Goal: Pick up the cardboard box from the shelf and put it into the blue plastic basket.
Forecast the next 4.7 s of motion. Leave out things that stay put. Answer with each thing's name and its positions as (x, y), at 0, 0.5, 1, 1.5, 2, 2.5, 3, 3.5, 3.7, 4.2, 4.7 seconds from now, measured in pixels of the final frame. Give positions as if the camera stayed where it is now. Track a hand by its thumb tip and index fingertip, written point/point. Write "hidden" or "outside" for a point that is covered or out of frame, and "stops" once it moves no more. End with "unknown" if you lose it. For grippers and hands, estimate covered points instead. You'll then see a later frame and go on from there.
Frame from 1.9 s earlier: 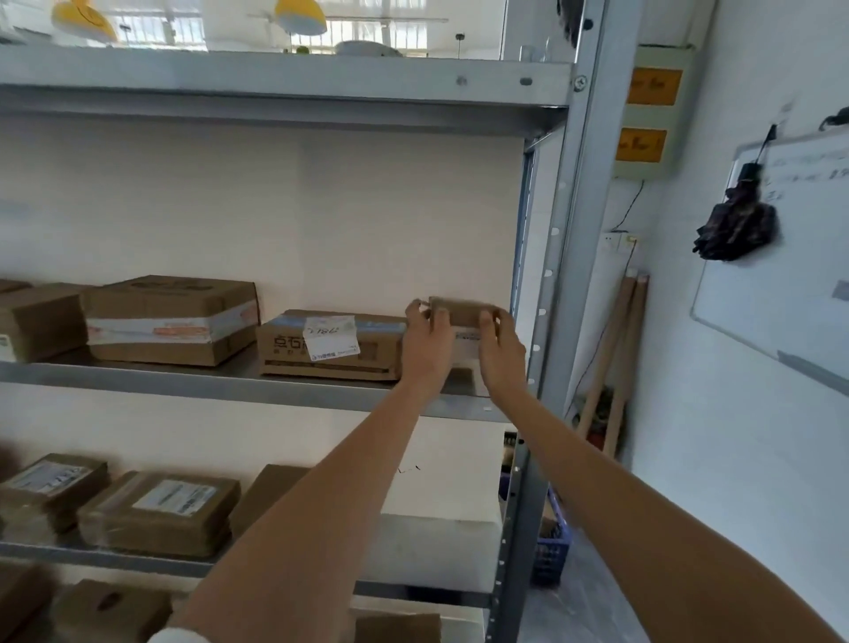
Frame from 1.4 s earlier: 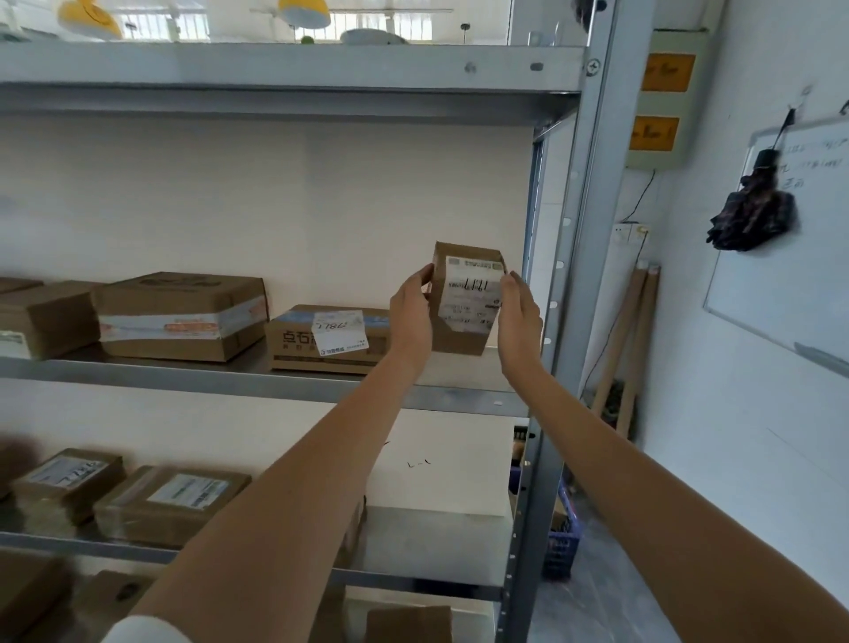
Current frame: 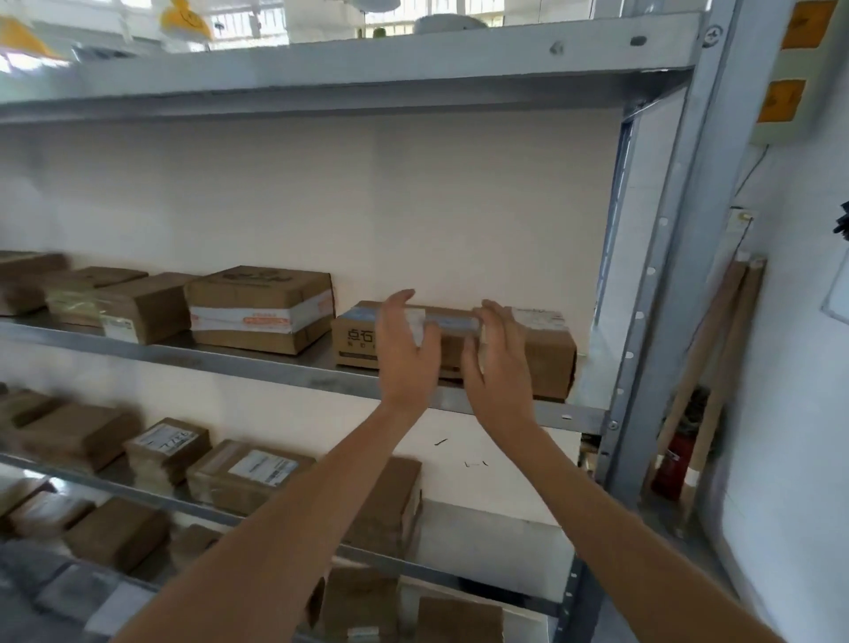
flat cardboard box with blue tape: (405, 338) (397, 334) (401, 314) (398, 327) (378, 329) stops
cardboard box with white and orange tape: (260, 309) (260, 309) (260, 309) (260, 309) (260, 309) (274, 311) (274, 307) (266, 272) (265, 275) (271, 234) (248, 251)
left hand: (428, 319)/(416, 291) (345, 310)/(345, 310) (341, 301)/(358, 296) (346, 298)/(365, 312) (279, 264)/(284, 239) (185, 280)/(192, 269) (186, 280)/(211, 286) (155, 259)/(197, 258) (154, 246)/(193, 246) (174, 236)/(194, 229) (154, 236)/(198, 240)
right hand: (472, 335)/(477, 309) (468, 322)/(472, 323) (464, 308)/(483, 303) (464, 312)/(469, 312) (345, 262)/(382, 235) (270, 285)/(311, 289) (257, 289)/(295, 300) (248, 274)/(279, 244) (251, 261)/(280, 250) (231, 263)/(284, 261) (205, 241)/(253, 240)

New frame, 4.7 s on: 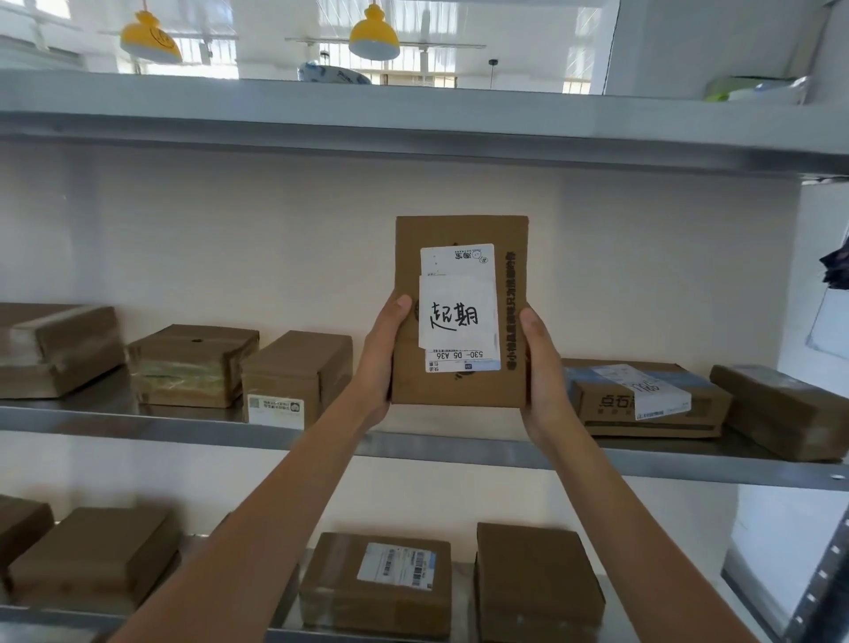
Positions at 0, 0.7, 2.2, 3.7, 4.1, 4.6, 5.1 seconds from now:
cardboard box with white and orange tape: (460, 310) (575, 344) hidden outside outside outside outside
left hand: (408, 298)/(430, 300) (517, 324)/(524, 323) unknown
right hand: (516, 308)/(504, 301) (654, 360)/(612, 347) unknown

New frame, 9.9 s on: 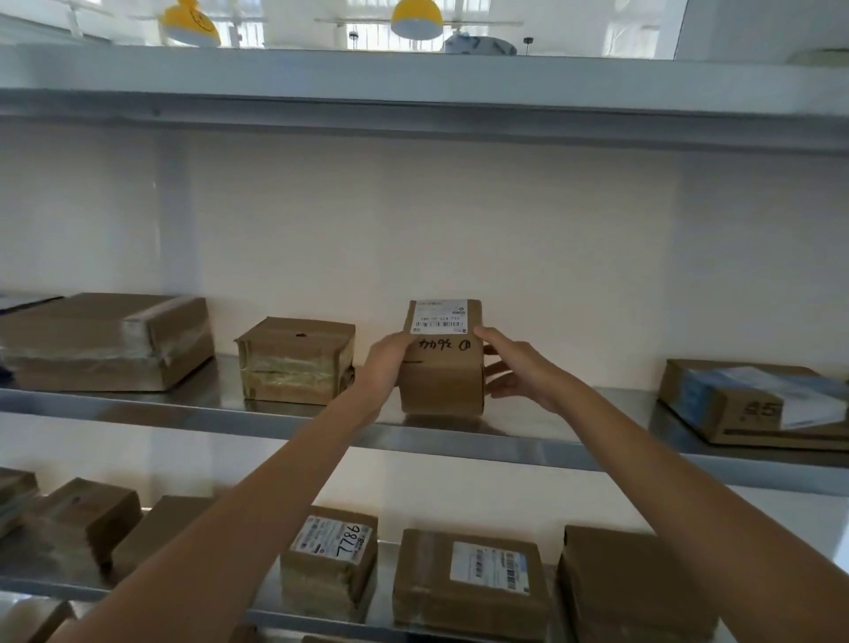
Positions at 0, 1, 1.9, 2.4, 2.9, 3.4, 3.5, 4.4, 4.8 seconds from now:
narrow cardboard box with white stickers: (442, 355) (437, 376) (437, 376) (437, 376) (437, 376) (437, 376) (437, 376) (437, 376) hidden
small cardboard box with yellowish tape and pink label: (296, 359) (291, 360) (273, 342) (253, 290) (262, 299) (265, 292) (266, 293) (791, 495) outside
left hand: (416, 332)/(428, 334) (237, 326)/(232, 321) (231, 319)/(254, 333) (205, 300)/(253, 309) (195, 270)/(230, 269) (197, 270)/(237, 266) (198, 274)/(238, 268) (655, 416)/(708, 410) outside
right hand: (473, 328)/(467, 359) (314, 348)/(354, 340) (314, 317)/(307, 338) (260, 305)/(335, 315) (287, 298)/(342, 276) (315, 278)/(322, 269) (316, 278)/(324, 270) outside unknown

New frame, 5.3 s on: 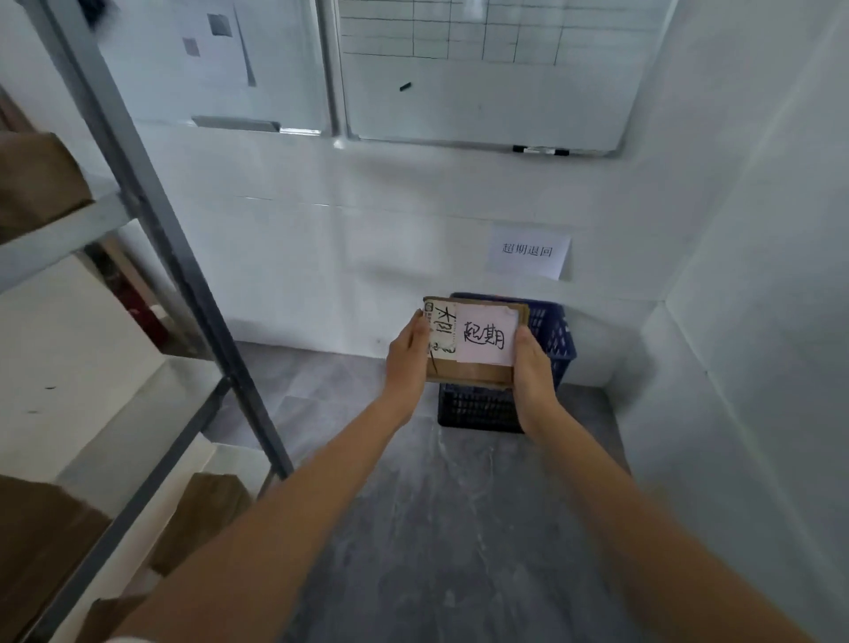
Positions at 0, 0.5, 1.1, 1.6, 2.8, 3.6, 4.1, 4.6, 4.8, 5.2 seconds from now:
small cardboard box with yellowish tape and pink label: (474, 342) (505, 325) (495, 304) (496, 320) (488, 359) (473, 368) (470, 372) (475, 351) stops
left hand: (430, 314)/(433, 313) (472, 311)/(484, 319) (476, 289)/(481, 296) (480, 310)/(480, 315) (473, 346)/(476, 352) (459, 351)/(457, 359) (455, 358)/(450, 362) (477, 324)/(471, 317) (472, 289)/(467, 278) (440, 212)/(427, 197)
right hand: (521, 328)/(496, 330) (531, 322)/(523, 327) (511, 304)/(508, 312) (511, 316)/(510, 321) (503, 354)/(498, 359) (487, 364)/(483, 369) (483, 367)/(481, 373) (486, 313)/(489, 308) (480, 285)/(481, 279) (457, 209)/(452, 198)

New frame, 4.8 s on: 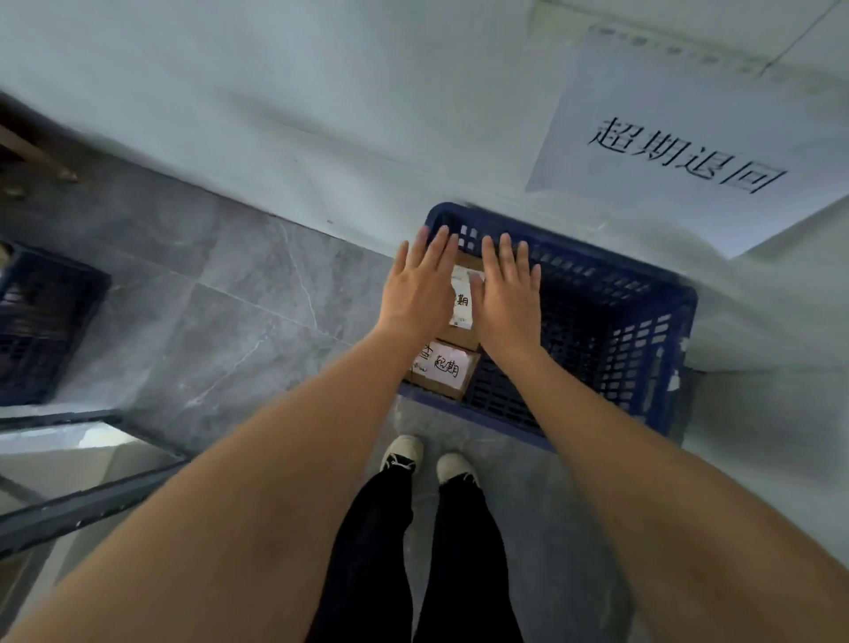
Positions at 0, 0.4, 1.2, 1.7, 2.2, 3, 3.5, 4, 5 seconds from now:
left hand: (449, 279)/(448, 231) (27, 89)/outside unknown
right hand: (475, 270)/(492, 237) (222, 50)/outside unknown

